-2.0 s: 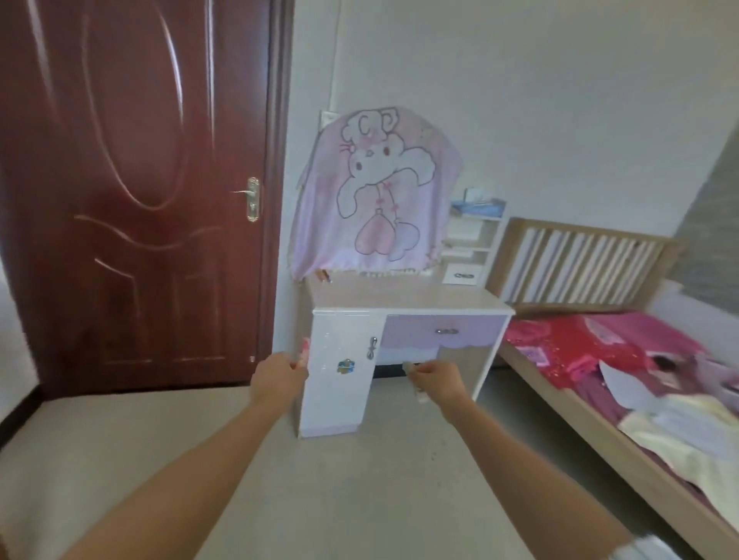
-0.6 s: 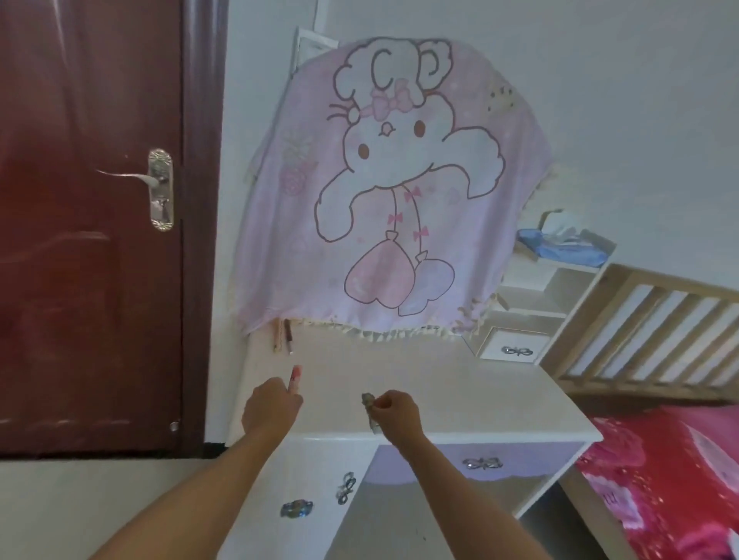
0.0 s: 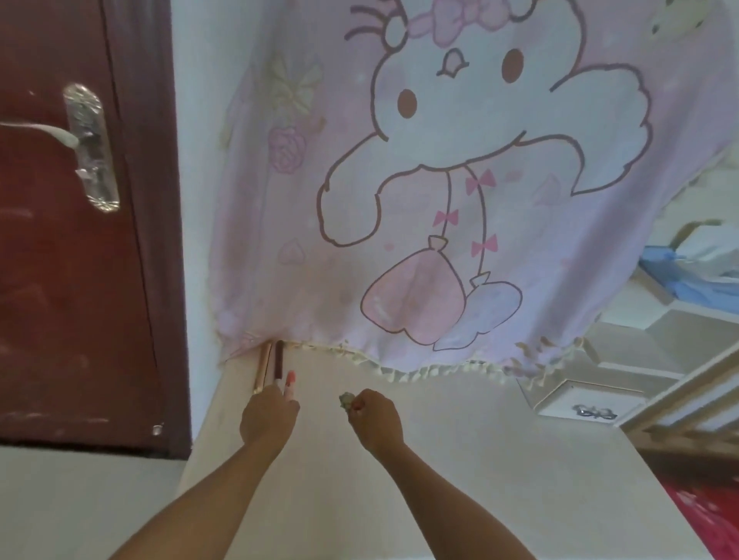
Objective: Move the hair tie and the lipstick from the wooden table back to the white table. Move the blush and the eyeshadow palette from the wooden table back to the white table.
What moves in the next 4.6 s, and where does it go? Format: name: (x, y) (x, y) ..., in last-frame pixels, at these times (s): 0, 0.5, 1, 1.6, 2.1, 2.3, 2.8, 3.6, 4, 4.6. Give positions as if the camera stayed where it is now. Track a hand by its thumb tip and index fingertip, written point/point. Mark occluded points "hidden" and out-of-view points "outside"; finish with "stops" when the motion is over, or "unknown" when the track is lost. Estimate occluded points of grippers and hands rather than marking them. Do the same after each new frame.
pink lipstick tube: (290, 384) (290, 360) stops
grey-green hair tie: (346, 402) (322, 359) (305, 350) (315, 355) stops
left hand: (288, 389)/(279, 402) (291, 362)/(290, 344) (288, 344)/(283, 335) (235, 411)/(193, 392) unknown
right hand: (353, 403)/(352, 412) (326, 358)/(323, 361) (310, 349)/(308, 351) (301, 376)/(290, 372) outside unknown

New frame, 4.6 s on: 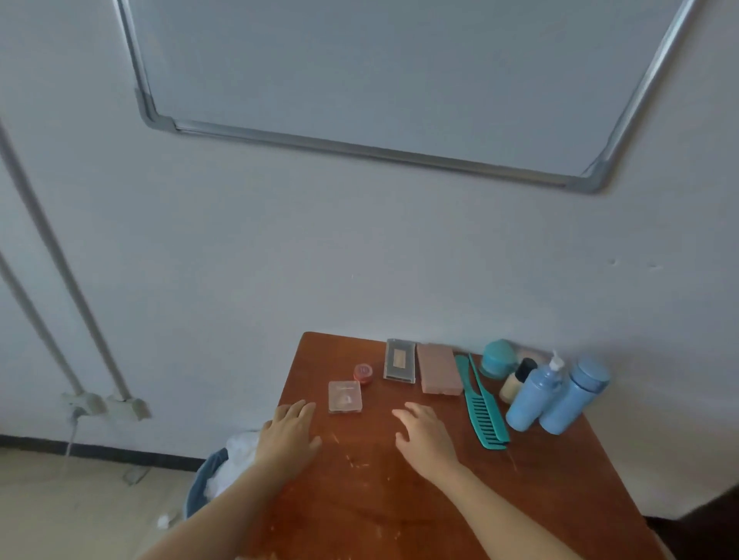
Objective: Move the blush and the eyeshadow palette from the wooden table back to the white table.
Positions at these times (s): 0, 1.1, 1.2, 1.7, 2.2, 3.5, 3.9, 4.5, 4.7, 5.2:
clear square blush case: (345, 397) (330, 357) (340, 350) (513, 523) hidden hidden hidden hidden hidden hidden
small round red makeup pot: (363, 373) (378, 363) (398, 372) outside hidden hidden hidden hidden hidden hidden
left hand: (320, 427)/(315, 392) (326, 368)/(332, 332) (338, 366)/(350, 327) (500, 541)/(556, 482) unknown
right hand: (398, 427)/(392, 400) (377, 365)/(374, 351) (399, 376)/(399, 366) outside unknown

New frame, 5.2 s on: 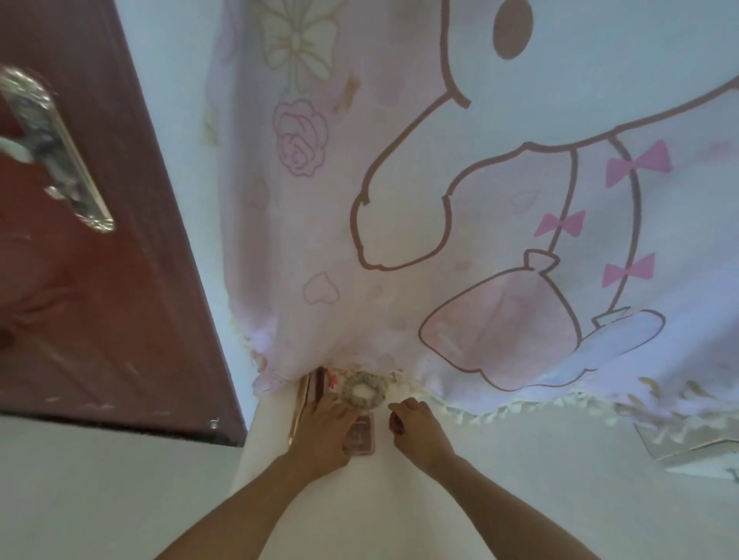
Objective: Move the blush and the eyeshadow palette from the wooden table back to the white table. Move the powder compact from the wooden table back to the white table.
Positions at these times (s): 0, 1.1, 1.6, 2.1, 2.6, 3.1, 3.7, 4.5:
clear square blush case: (359, 434) hidden (345, 446) stops
left hand: (346, 495)/(359, 422) outside/(175, 529) unknown
right hand: (405, 428)/(392, 419) (297, 491)/(271, 461) outside unknown

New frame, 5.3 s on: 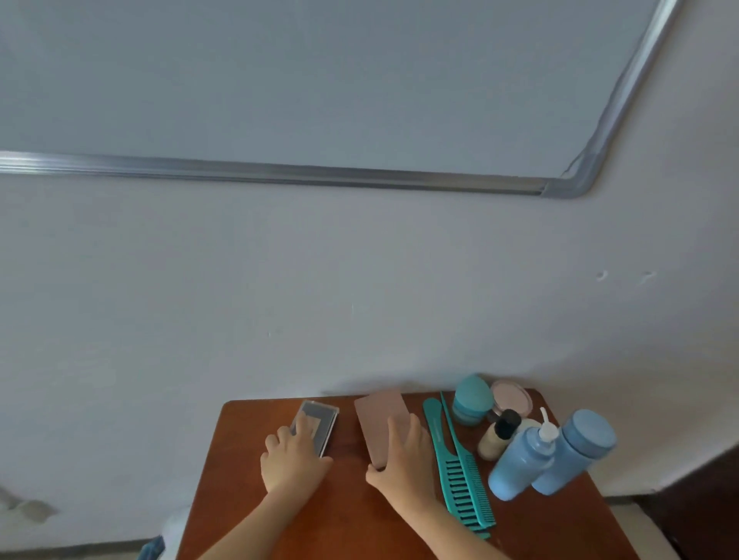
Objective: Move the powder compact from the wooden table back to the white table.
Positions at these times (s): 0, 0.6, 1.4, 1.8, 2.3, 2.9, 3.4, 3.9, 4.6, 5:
dark grey rectangular compact: (314, 426) (293, 461) hidden hidden hidden hidden hidden hidden hidden hidden
pink rectangular palette: (382, 424) (412, 530) hidden hidden hidden hidden hidden hidden hidden hidden
left hand: (326, 449)/(299, 401) (309, 505)/(286, 416) unknown
right hand: (357, 508)/(388, 440) outside/(428, 533) unknown

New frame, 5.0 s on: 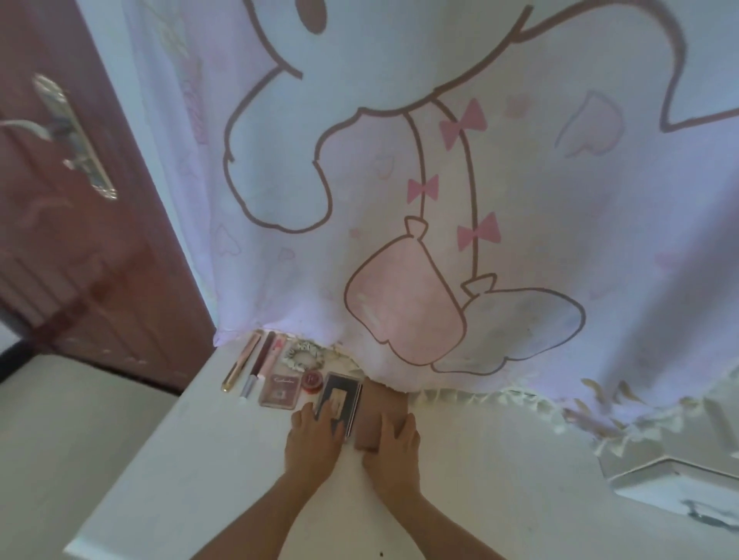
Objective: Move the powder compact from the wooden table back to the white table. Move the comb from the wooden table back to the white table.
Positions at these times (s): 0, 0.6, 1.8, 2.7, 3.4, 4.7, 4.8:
left hand: (338, 426)/(329, 411) (164, 460)/(138, 426) unknown
right hand: (376, 446)/(388, 401) (259, 495)/(268, 437) unknown

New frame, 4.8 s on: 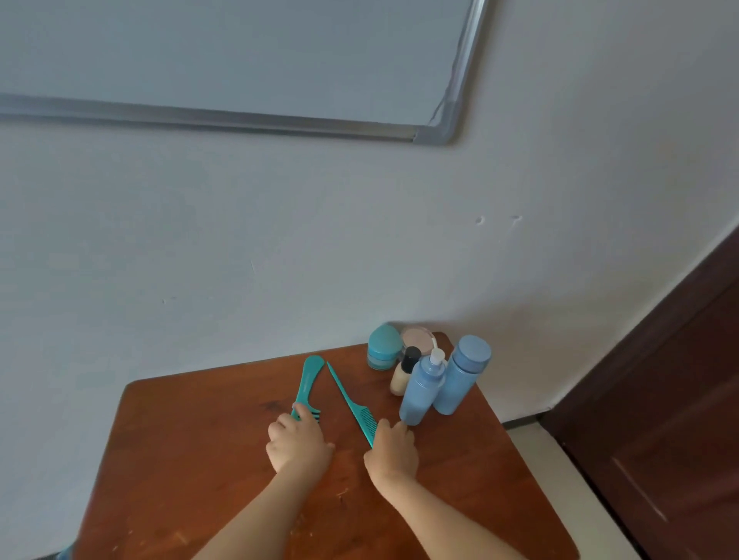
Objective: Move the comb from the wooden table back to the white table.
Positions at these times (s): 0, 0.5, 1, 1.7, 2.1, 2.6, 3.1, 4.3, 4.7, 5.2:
teal wide-tooth comb: (306, 400) (285, 404) (296, 358) outside hidden hidden hidden hidden hidden hidden
teal rat-tail comb: (359, 412) (357, 410) (422, 372) hidden hidden hidden hidden hidden hidden hidden
left hand: (329, 436)/(293, 397) (298, 434)/(270, 420) (311, 415)/(284, 386) outside unknown
right hand: (372, 442)/(379, 419) (374, 447)/(379, 422) (447, 439)/(450, 409) unknown

